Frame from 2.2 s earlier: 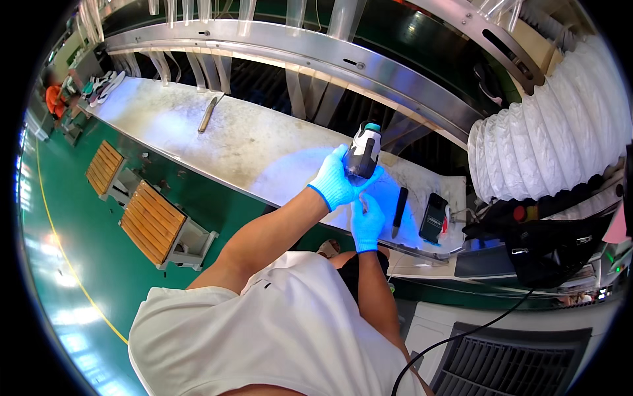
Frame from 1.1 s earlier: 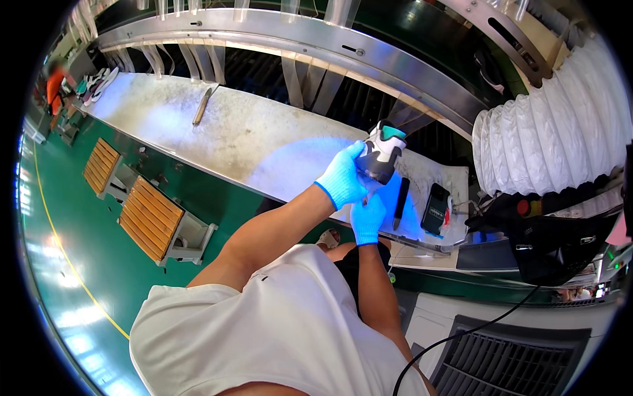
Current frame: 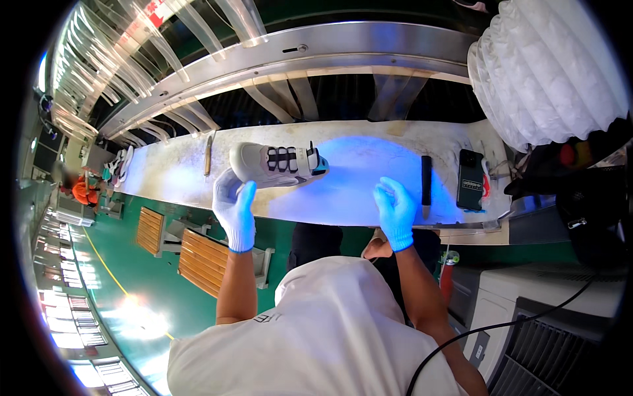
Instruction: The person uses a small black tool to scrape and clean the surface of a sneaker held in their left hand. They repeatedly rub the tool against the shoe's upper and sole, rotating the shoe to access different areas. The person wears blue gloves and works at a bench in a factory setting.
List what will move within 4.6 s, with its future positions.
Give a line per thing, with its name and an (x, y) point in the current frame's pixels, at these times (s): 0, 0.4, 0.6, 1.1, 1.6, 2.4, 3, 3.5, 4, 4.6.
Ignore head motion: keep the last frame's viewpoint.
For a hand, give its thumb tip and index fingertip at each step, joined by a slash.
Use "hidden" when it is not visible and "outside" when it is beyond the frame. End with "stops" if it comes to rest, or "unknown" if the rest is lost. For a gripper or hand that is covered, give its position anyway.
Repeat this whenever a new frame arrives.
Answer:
white sneaker upper on teal last: (277, 164) (252, 186) (266, 202) (329, 171) (329, 171) (329, 171) (321, 186) (317, 201) (328, 195) (334, 209)
black shoe sole with pink tread: hidden hidden hidden hidden outside (382, 172) (369, 193) (373, 198) (370, 238) (350, 248)
left hand: (249, 182)/(233, 166) (239, 180)/(238, 179) (263, 199)/(269, 194) (361, 217)/(370, 228) (451, 11)/outside (375, 227)/(387, 206) (340, 212)/(311, 176) (326, 258)/(318, 230) (344, 209)/(339, 172) (335, 239)/(336, 230)
right hand: (376, 192)/(380, 180) (381, 189)/(385, 180) (375, 182)/(378, 172) (387, 185)/(389, 174) (362, 195)/(368, 185) (386, 233)/(410, 211) (360, 247)/(366, 230) (372, 249)/(378, 223) (371, 251)/(383, 231) (367, 241)/(370, 219)

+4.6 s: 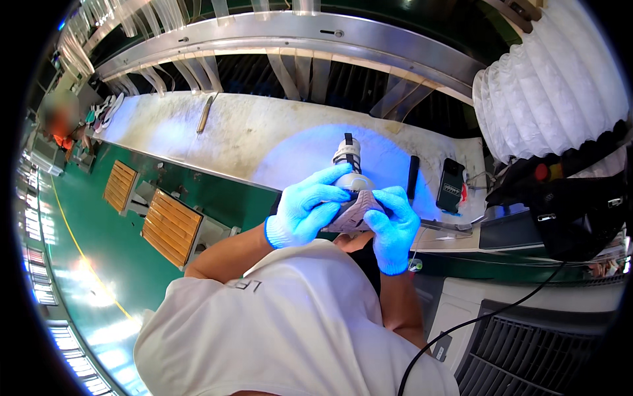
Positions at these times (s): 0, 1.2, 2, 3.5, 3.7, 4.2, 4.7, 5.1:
white sneaker upper on teal last: (349, 173) (336, 174) (351, 172) (331, 166) (336, 163) (328, 160) (325, 155) (322, 150)
black shoe sole with pink tread: (356, 213) (351, 220) (342, 226) (321, 197) (318, 196) (310, 185) (306, 180) (303, 171)
left hand: (336, 207)/(340, 198) (343, 222)/(325, 204) (327, 206)/(330, 202) (308, 184)/(304, 161) (310, 183)/(307, 160) (307, 188)/(301, 161) (294, 178)/(292, 156) (292, 166)/(290, 147)
right hand: (364, 214)/(371, 194) (346, 221)/(364, 209) (315, 224)/(344, 193) (302, 203)/(338, 176) (301, 208)/(332, 181) (296, 195)/(326, 166) (297, 195)/(324, 166) (297, 188)/(322, 160)

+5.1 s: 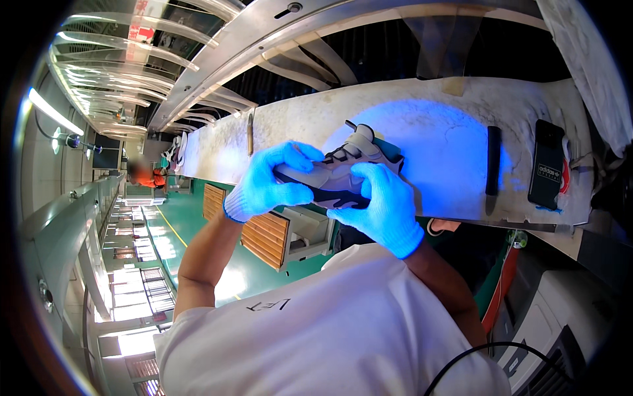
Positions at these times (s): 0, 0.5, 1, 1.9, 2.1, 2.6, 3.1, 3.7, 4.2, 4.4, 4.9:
white sneaker upper on teal last: (343, 165) (348, 161) (351, 152) (344, 181) (341, 179) (349, 177) (347, 178) (363, 207) (399, 186) (411, 199) (328, 225)
black shoe sole with pink tread: (331, 195) (329, 186) (326, 186) (333, 206) (331, 204) (342, 211) (336, 211) (342, 229) (403, 212) (421, 232) (316, 262)
left hand: (310, 198)/(307, 172) (316, 197)/(315, 154) (338, 183)/(321, 163) (307, 219)/(318, 174) (305, 221)/(321, 160) (339, 218)/(332, 170) (349, 217)/(324, 171) (303, 270)/(338, 196) (390, 253)/(384, 206) (400, 254)/(391, 227) (338, 286)/(322, 261)
right hand: (334, 211)/(354, 171) (329, 204)/(352, 165) (320, 200)/(340, 159) (352, 219)/(375, 182) (349, 218)/(373, 178) (340, 220)/(361, 183) (340, 224)/(360, 182) (372, 240)/(407, 192) (394, 239)/(423, 201) (395, 293)/(448, 215) (299, 276)/(309, 233)

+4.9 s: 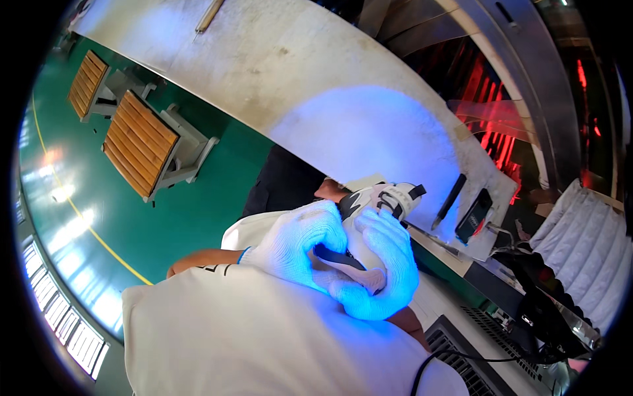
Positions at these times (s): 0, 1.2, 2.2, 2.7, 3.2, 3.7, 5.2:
white sneaker upper on teal last: (371, 218) (395, 235) (397, 220) (393, 219) (401, 200) (403, 191) (391, 174)
black shoe sole with pink tread: (341, 259) (378, 282) (380, 272) (379, 262) (402, 259) (392, 213) (370, 193)
left hand: (347, 283)/(332, 252) (378, 305)/(388, 280) (378, 303)/(395, 269) (365, 291)/(376, 268) (403, 268)/(424, 240) (389, 229)/(427, 205) (373, 147)/(387, 126)
right hand: (330, 283)/(372, 232) (376, 319)/(412, 287) (371, 294)/(415, 266) (366, 294)/(408, 263) (388, 272)/(412, 232) (378, 229)/(407, 202) (402, 211)/(436, 198)

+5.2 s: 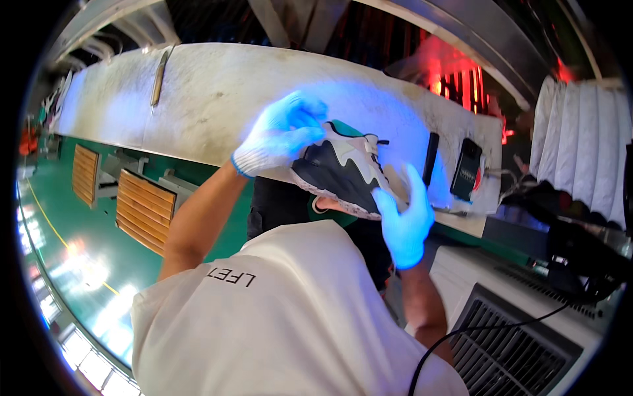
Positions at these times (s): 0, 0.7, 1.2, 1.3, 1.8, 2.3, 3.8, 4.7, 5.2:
white sneaker upper on teal last: (348, 160) (389, 156) (414, 180) (412, 182) (402, 108) (373, 183) (331, 221) (328, 222) (385, 212)
black shoe sole with pink tread: (334, 185) (413, 169) (441, 189) (437, 193) (406, 164) (356, 226) (327, 255) (323, 249) (367, 260)
left hand: (317, 142)/(325, 118) (376, 194)/(390, 147) (384, 198)/(399, 152) (386, 197)/(402, 150) (382, 134)/(420, 63) (346, 243)/(341, 176) (317, 266)/(311, 244) (321, 268)/(319, 200) (366, 264)/(384, 192)
right hand: (376, 191)/(409, 166) (427, 142)/(404, 121) (431, 229)/(457, 151) (446, 230)/(468, 140) (437, 142)/(436, 134) (359, 254)/(383, 225) (320, 264)/(337, 248) (322, 262)/(355, 205) (354, 280)/(407, 176)

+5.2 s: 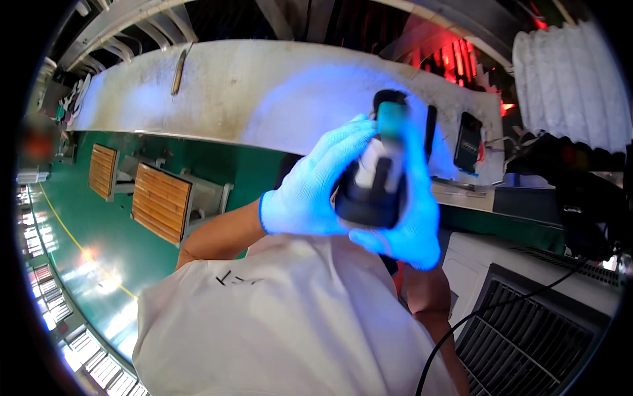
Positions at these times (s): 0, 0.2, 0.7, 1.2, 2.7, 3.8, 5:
white sneaker upper on teal last: (379, 158) (376, 159) (381, 169) (382, 169) (305, 120) (302, 118) (352, 121)
black shoe sole with pink tread: (366, 208) (364, 208) (364, 217) (366, 215) (308, 158) (305, 151) (351, 149)
black-handled scraper knife: (430, 131) (430, 131) (430, 131) (430, 131) (343, 124) (349, 116) (415, 120)
left hand: (367, 218)/(372, 132) (367, 220)/(370, 138) (376, 228)/(385, 152) (377, 226)/(376, 154) (317, 183)/(308, 106) (303, 171)/(285, 106) (306, 140)/(319, 100)
right hand: (354, 230)/(399, 129) (370, 232)/(399, 139) (370, 229)/(396, 156) (363, 225)/(400, 155) (390, 73)/(370, 83) (372, 67)/(366, 91) (395, 107)/(391, 99)

